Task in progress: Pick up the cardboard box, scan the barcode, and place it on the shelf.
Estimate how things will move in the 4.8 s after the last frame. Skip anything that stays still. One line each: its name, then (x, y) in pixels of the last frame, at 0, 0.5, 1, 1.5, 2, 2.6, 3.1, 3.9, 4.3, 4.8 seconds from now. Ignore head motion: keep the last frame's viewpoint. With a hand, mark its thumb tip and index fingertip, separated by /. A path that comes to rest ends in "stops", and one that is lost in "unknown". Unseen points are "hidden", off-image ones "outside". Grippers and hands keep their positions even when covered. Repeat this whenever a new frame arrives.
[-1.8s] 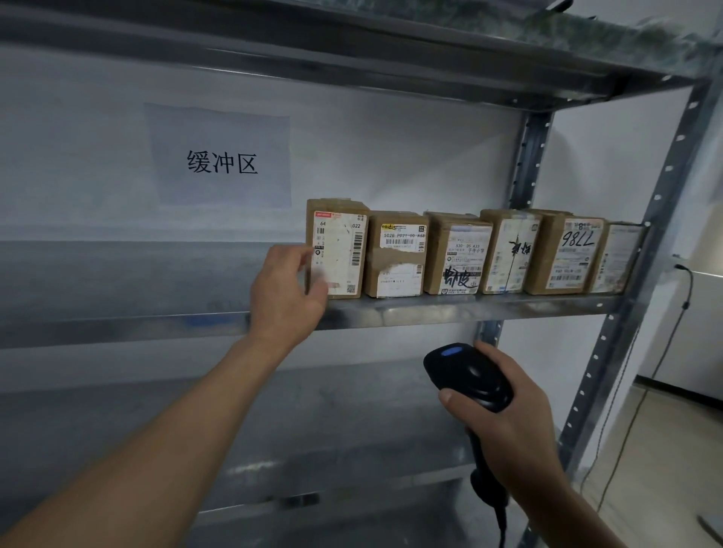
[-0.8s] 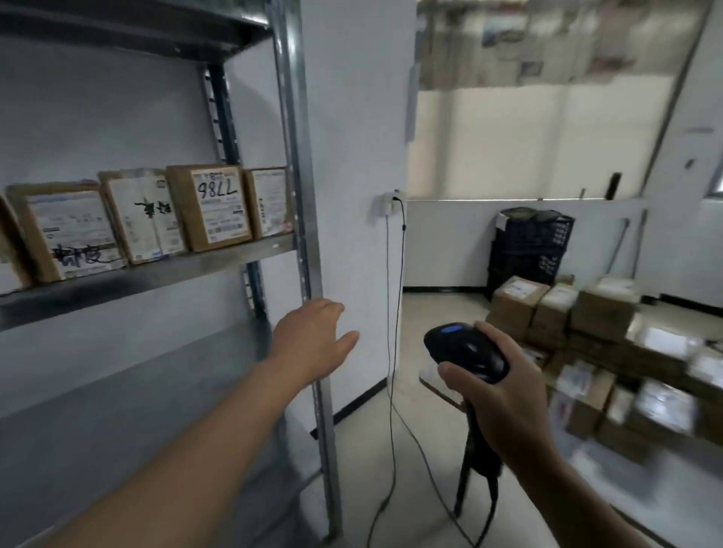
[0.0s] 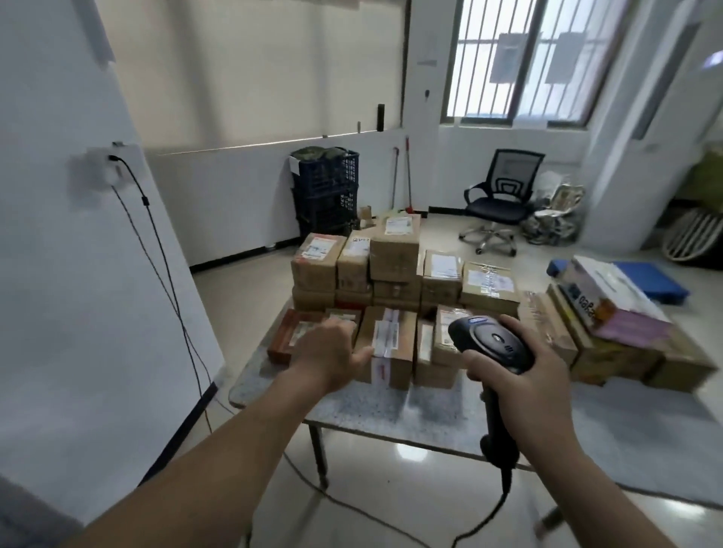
black handheld barcode scanner: (491, 345) (534, 321) (542, 308) (529, 303) (489, 303) (475, 304) (471, 309) (405, 309) (338, 301) (303, 297)
taped brown box with red-cornered white label: (450, 334) (450, 334) (450, 334) (440, 319) (397, 326) (402, 331) (396, 336) (333, 318) (279, 289) (222, 280)
left hand: (373, 345)/(357, 334) (455, 335)/(434, 329) (485, 342)/(452, 323) (464, 335)/(437, 307) (418, 334)/(380, 318) (406, 339)/(383, 331) (401, 347)/(381, 345) (323, 335)/(311, 306) (247, 303)/(253, 272) (177, 294)/(192, 257)
right hand: (456, 359)/(488, 316) (513, 326)/(535, 302) (529, 311)/(540, 296) (519, 305)/(523, 293) (482, 307)/(484, 292) (466, 311)/(472, 293) (459, 316)/(466, 297) (390, 320)/(403, 290) (316, 320)/(336, 279) (284, 324)/(296, 267)

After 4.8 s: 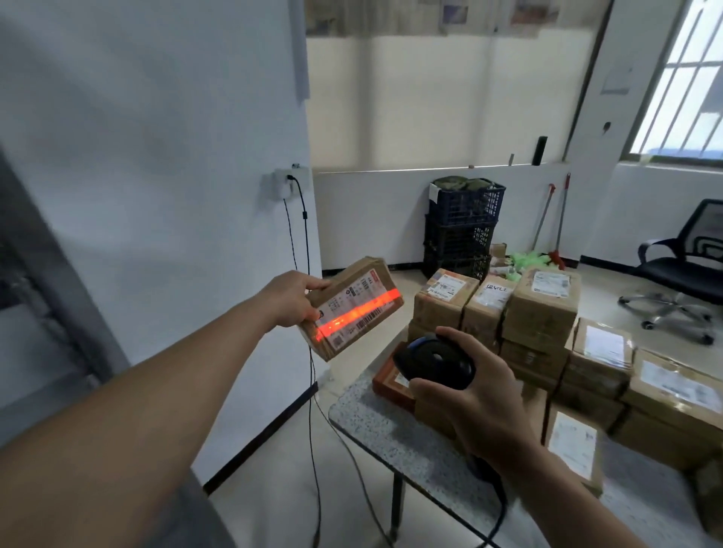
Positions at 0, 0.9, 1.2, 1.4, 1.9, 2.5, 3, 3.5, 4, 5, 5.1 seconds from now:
black handheld barcode scanner: (435, 363) (424, 422) (356, 451) (266, 503) hidden hidden hidden hidden hidden hidden hidden
taped brown box with red-cornered white label: (351, 307) (281, 349) (218, 378) (142, 390) outside hidden hidden hidden hidden hidden hidden
left hand: (313, 315)/(333, 282) (231, 366)/(247, 316) (156, 411)/(175, 348) (66, 462)/(78, 377) outside unknown
right hand: (408, 386)/(433, 325) (396, 467)/(414, 403) (327, 504)/(339, 428) outside/(251, 450) unknown

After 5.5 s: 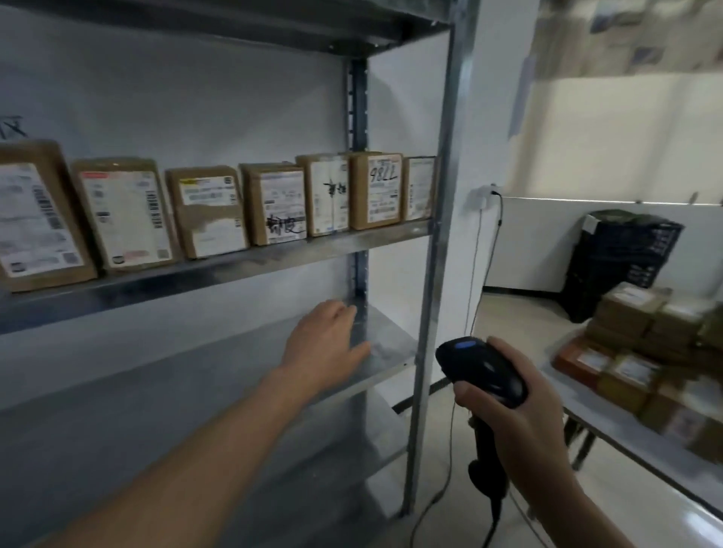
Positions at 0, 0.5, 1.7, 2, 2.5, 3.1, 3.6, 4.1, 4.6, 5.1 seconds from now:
black handheld barcode scanner: (481, 371) outside outside outside outside outside outside outside outside outside
left hand: (371, 336)/(353, 305) (615, 360)/(580, 322) outside outside outside outside outside outside outside outside
right hand: (454, 396)/(478, 342) outside outside outside outside outside outside outside outside outside

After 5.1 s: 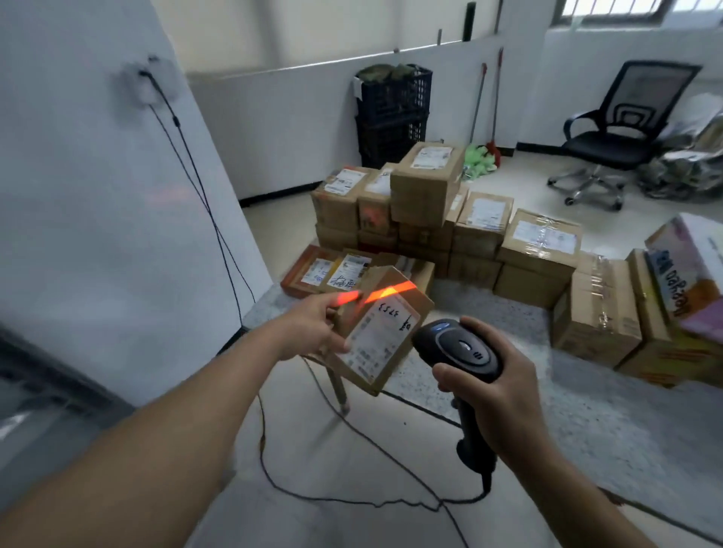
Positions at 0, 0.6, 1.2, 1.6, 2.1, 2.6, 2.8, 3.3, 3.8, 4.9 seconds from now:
black handheld barcode scanner: (458, 350) outside hidden outside hidden hidden hidden hidden hidden hidden
brown box with handwritten 3753 label: (377, 330) (1, 406) outside outside hidden hidden hidden hidden hidden hidden
left hand: (347, 351)/(365, 296) outside outside unknown
right hand: (432, 380)/(454, 321) outside unknown

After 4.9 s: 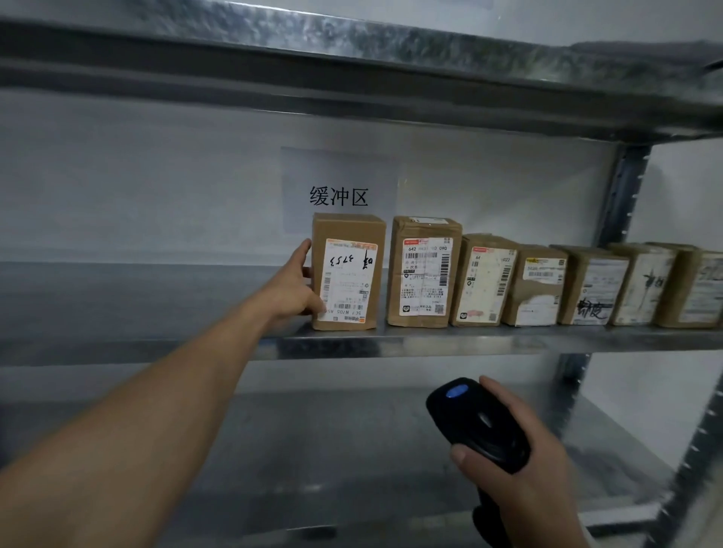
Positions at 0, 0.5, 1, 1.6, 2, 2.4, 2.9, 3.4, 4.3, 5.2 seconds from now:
black handheld barcode scanner: (478, 423) (474, 432) (510, 460) outside outside outside hidden outside outside outside
left hand: (323, 314)/(316, 241) (335, 315)/(316, 246) (340, 327)/(306, 297) (664, 471)/(593, 432) outside outside outside outside outside outside
right hand: (454, 467)/(472, 383) (447, 476)/(469, 391) (490, 507)/(500, 413) outside outside outside unknown

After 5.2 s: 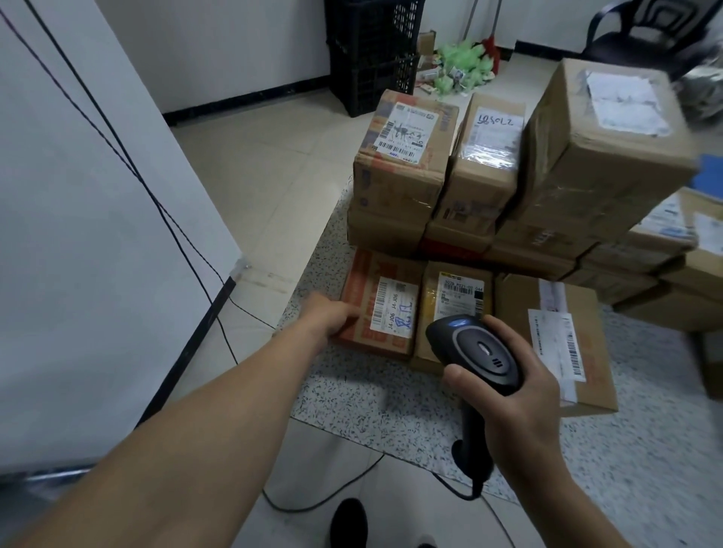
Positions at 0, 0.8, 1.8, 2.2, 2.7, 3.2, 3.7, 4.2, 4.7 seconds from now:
black handheld barcode scanner: (474, 353) (509, 357) outside hidden hidden hidden hidden hidden hidden
red-printed cardboard box with white label: (382, 303) (376, 304) (371, 463) outside outside hidden hidden hidden hidden
left hand: (362, 311)/(345, 306) (365, 316)/(373, 270) (297, 541)/(350, 408) outside/(349, 544) unknown
right hand: (448, 381)/(477, 317) (481, 386)/(511, 319) outside unknown

